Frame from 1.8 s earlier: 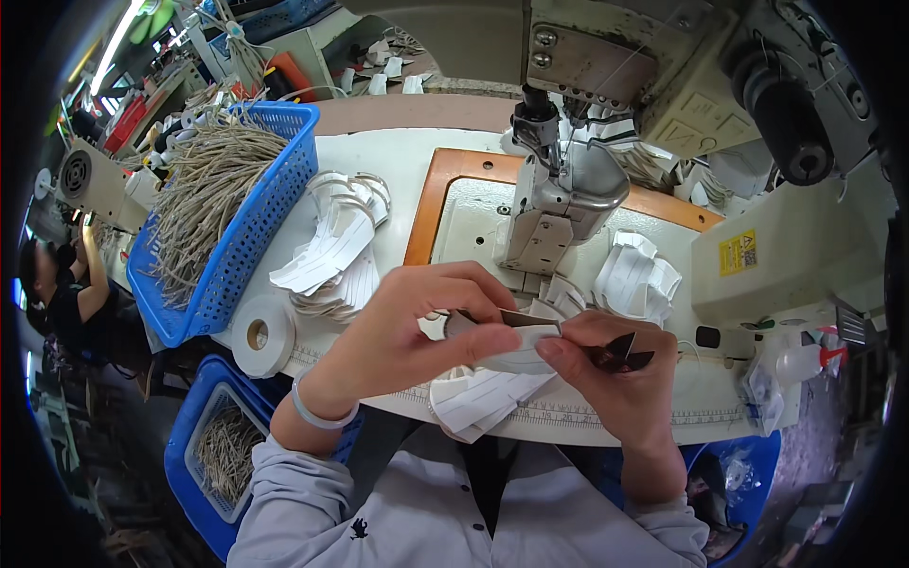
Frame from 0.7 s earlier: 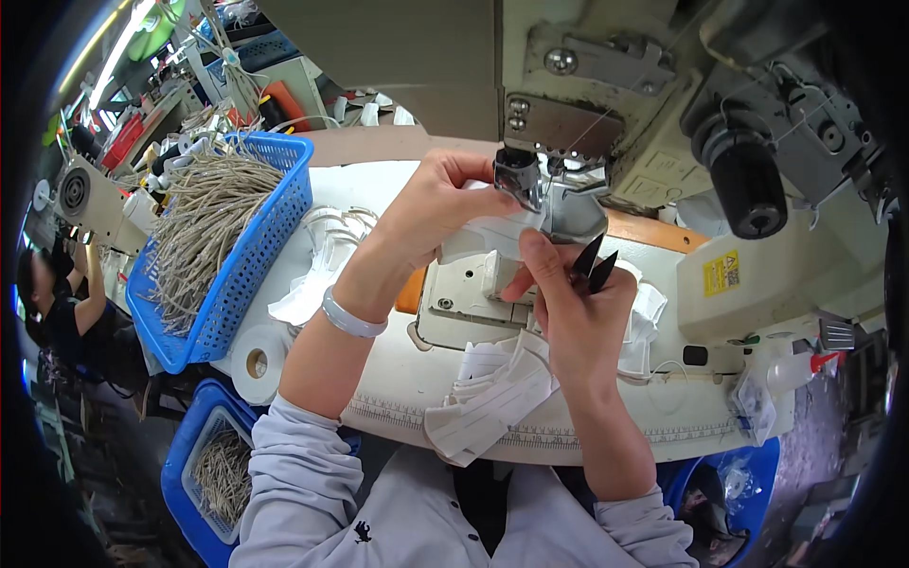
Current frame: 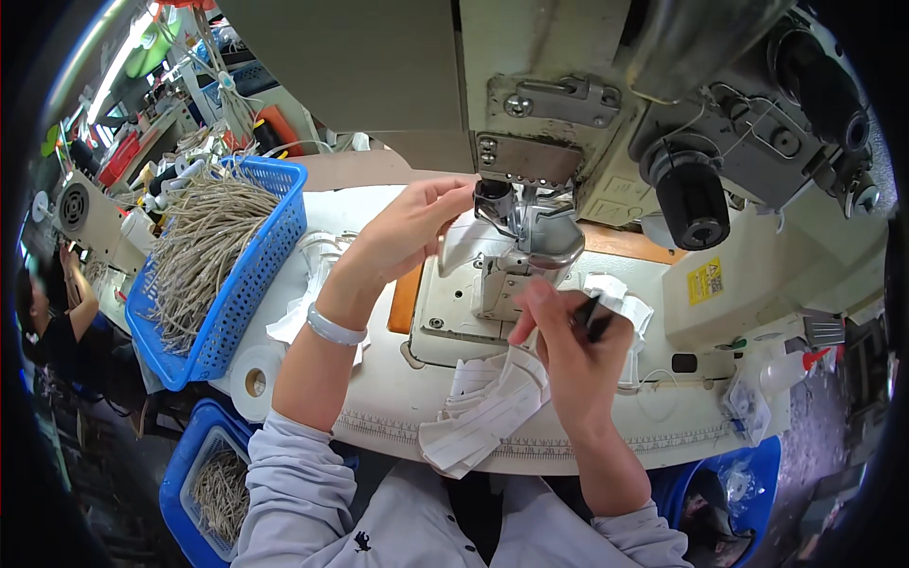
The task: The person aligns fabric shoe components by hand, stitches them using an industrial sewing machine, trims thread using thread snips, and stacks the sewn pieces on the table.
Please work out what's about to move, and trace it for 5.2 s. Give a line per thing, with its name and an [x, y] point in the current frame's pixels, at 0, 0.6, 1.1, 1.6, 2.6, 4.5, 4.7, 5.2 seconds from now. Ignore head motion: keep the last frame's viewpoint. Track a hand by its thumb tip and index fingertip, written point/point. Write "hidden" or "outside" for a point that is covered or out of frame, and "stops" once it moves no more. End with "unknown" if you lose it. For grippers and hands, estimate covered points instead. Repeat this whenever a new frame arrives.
black thread snips: [591, 318] [588, 388] [611, 380] [555, 412] [576, 436] [595, 345] [611, 343] [558, 313]
white fabric shoe piece: [472, 241] [494, 358] [598, 317] [590, 322] stops
white fabric shoe piece: [489, 417] [489, 417] [489, 417] [492, 404] [459, 432] [472, 230] [476, 238] [476, 238]
left hand: [480, 214]/[493, 203] [462, 373]/[471, 326] [466, 436]/[465, 412] [468, 433]/[472, 415] [484, 442]/[469, 434] [494, 221]/[501, 192] [497, 234]/[506, 203] [497, 239]/[509, 214]
right hand: [523, 291]/[516, 301] [540, 377]/[549, 356] [603, 369]/[605, 339] [526, 413]/[543, 398] [519, 441]/[519, 438] [552, 302]/[549, 283] [562, 313]/[563, 289] [536, 283]/[532, 247]

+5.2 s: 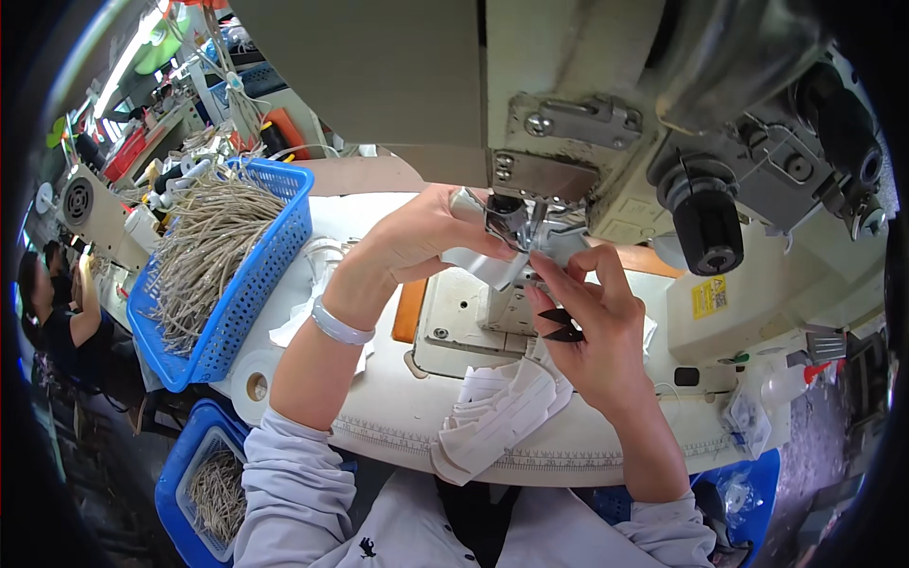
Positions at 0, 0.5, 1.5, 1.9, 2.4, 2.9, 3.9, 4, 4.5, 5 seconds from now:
black thread snips: [564, 327] [581, 337] [592, 417] [605, 417] [590, 360] [567, 321] [500, 429] [524, 436] [708, 362] [557, 413]
white fabric shoe piece: [486, 253] [481, 244] [488, 406] [495, 407] [487, 342] [488, 263] [487, 360] [483, 373] [699, 288] [634, 354]
left hand: [505, 251]/[517, 226] [500, 230]/[503, 226] [483, 416]/[487, 387] [483, 407]/[479, 402] [506, 322]/[512, 303] [505, 246]/[521, 223] [478, 367]/[488, 326] [476, 389]/[489, 336] [486, 424]/[486, 394] [489, 434]/[488, 414]
right hand: [542, 296]/[540, 260] [544, 309]/[545, 275] [522, 416]/[532, 411] [528, 400]/[537, 403] [530, 351]/[536, 357] [537, 286]/[539, 255] [482, 403]/[484, 375] [487, 417]/[493, 387] [694, 337]/[698, 318] [544, 410]/[555, 383]

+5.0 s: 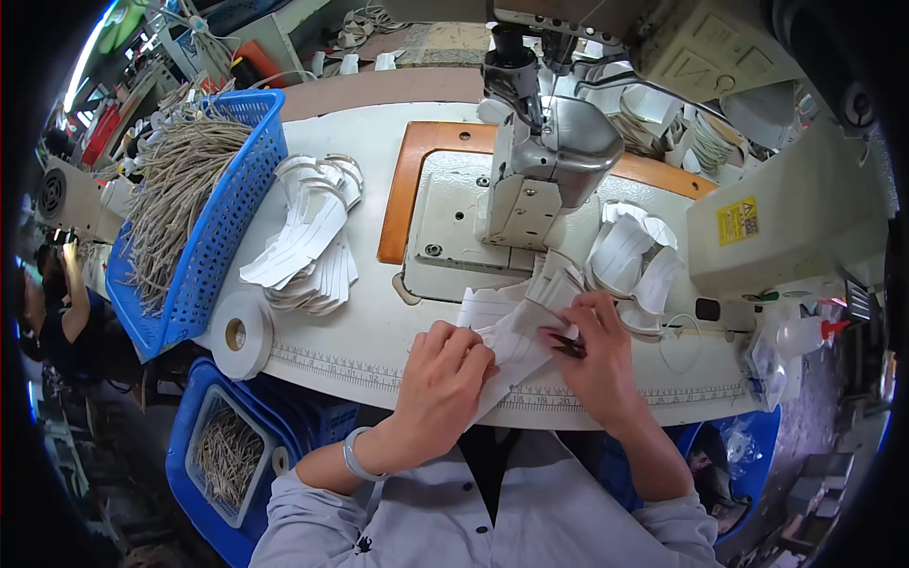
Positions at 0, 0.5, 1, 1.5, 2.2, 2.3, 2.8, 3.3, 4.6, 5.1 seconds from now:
black thread snips: [568, 345] [566, 365] [601, 370] [623, 380] [620, 231] [596, 228] [604, 227] [606, 297] [612, 204] [605, 212]
white fabric shoe piece: [517, 338] [507, 327] [469, 405] [459, 387] [478, 135] [478, 133] [484, 121] [477, 234] [485, 153] [485, 144]
left hand: [492, 370]/[489, 347] [494, 351]/[498, 334] [492, 383]/[481, 374] [505, 362]/[498, 322] [512, 136]/[519, 111] [514, 134]/[523, 105] [513, 115]/[520, 100] [486, 272]/[495, 212] [512, 129]/[522, 120] [513, 123]/[528, 108]
right hand: [553, 342]/[565, 310] [534, 339]/[547, 314] [530, 385]/[535, 380] [543, 367]/[550, 371] [567, 182]/[570, 151] [554, 182]/[552, 147] [558, 181]/[555, 152] [533, 300]/[534, 288] [532, 165]/[522, 194] [534, 176]/[522, 207]

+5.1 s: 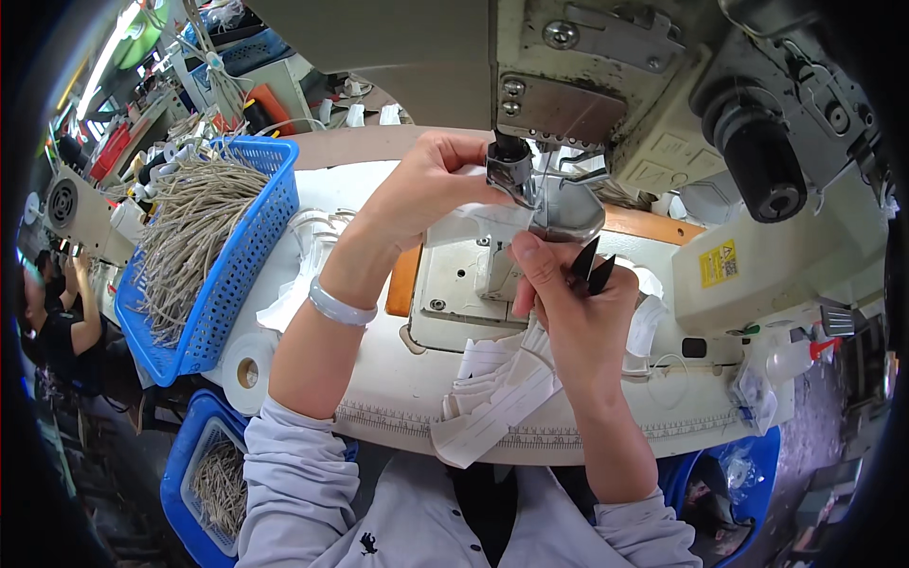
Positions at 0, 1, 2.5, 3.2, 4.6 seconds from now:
black thread snips: [588, 271] [754, 341] [597, 430] [596, 337] [599, 350]
white fabric shoe piece: [486, 220] [658, 282] [613, 302] stops
white fabric shoe piece: [496, 409] [496, 409] [480, 442] [484, 302] [469, 218]
left hand: [509, 194]/[522, 179] [513, 388]/[513, 351] [483, 450]/[465, 433] [506, 291]/[509, 260] [480, 201]/[488, 185]
right hand: [527, 243]/[517, 270] [701, 305]/[709, 293] [527, 440]/[532, 430] [534, 323]/[538, 314] [547, 322]/[555, 292]

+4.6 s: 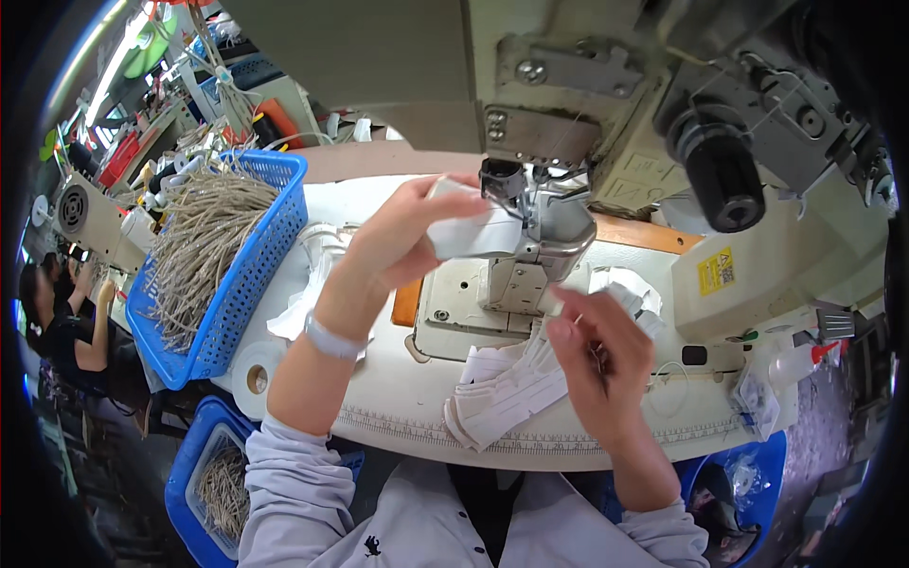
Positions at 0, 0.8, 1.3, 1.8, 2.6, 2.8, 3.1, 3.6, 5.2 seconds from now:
black thread snips: [598, 355] [597, 425] [609, 334] [599, 259] [627, 310] [502, 426] [565, 416] [674, 343] [575, 389]
white fabric shoe piece: [476, 229] [487, 412] [498, 295] [490, 235] [484, 228] [488, 349] [502, 377] [647, 284] [647, 318]
left hand: [486, 212]/[494, 198] [493, 419]/[497, 382] [513, 262]/[514, 257] [514, 204]/[527, 194] [490, 192]/[497, 188] [465, 323]/[466, 303] [484, 409]/[497, 345] outside [509, 409]/[503, 384]
right hand: [548, 328]/[557, 300] [526, 418]/[529, 413] [540, 322]/[542, 317] [571, 235]/[568, 198] [554, 301]/[601, 236] [485, 402]/[508, 354] [510, 422]/[521, 386] [672, 312]/[666, 294] [565, 383]/[582, 354]

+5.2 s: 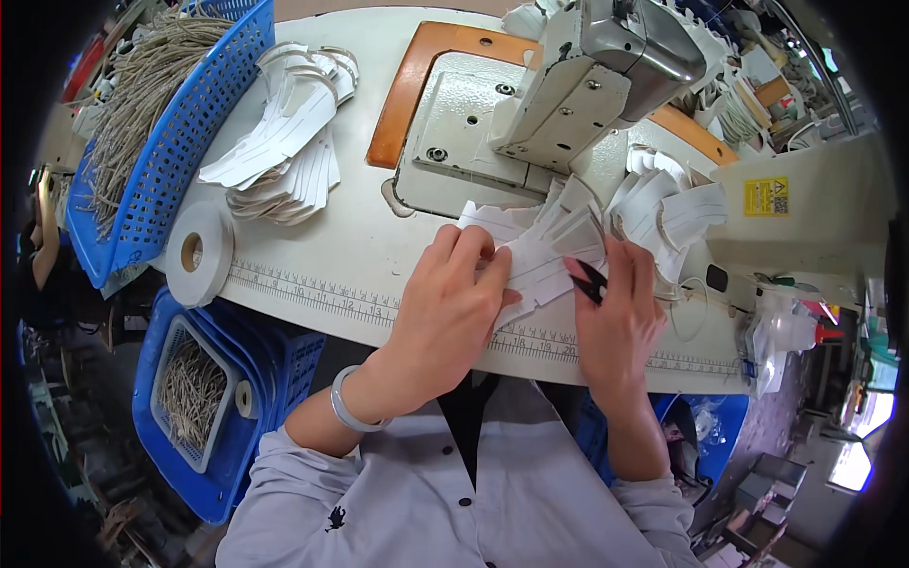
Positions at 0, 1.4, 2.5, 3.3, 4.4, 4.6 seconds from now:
black thread snips: [589, 283] [641, 339] hidden hidden hidden hidden
white fabric shoe piece: [543, 273] [503, 334] [496, 273] [450, 292] [463, 299] [460, 297]
left hand: [507, 296]/[502, 261] [509, 336]/[491, 327] [541, 283]/[542, 264] [499, 297]/[497, 283] [508, 309]/[511, 292] [505, 307]/[508, 290]
right hand: [577, 272]/[605, 240] [557, 341]/[566, 338] [754, 517]/[735, 519] unknown

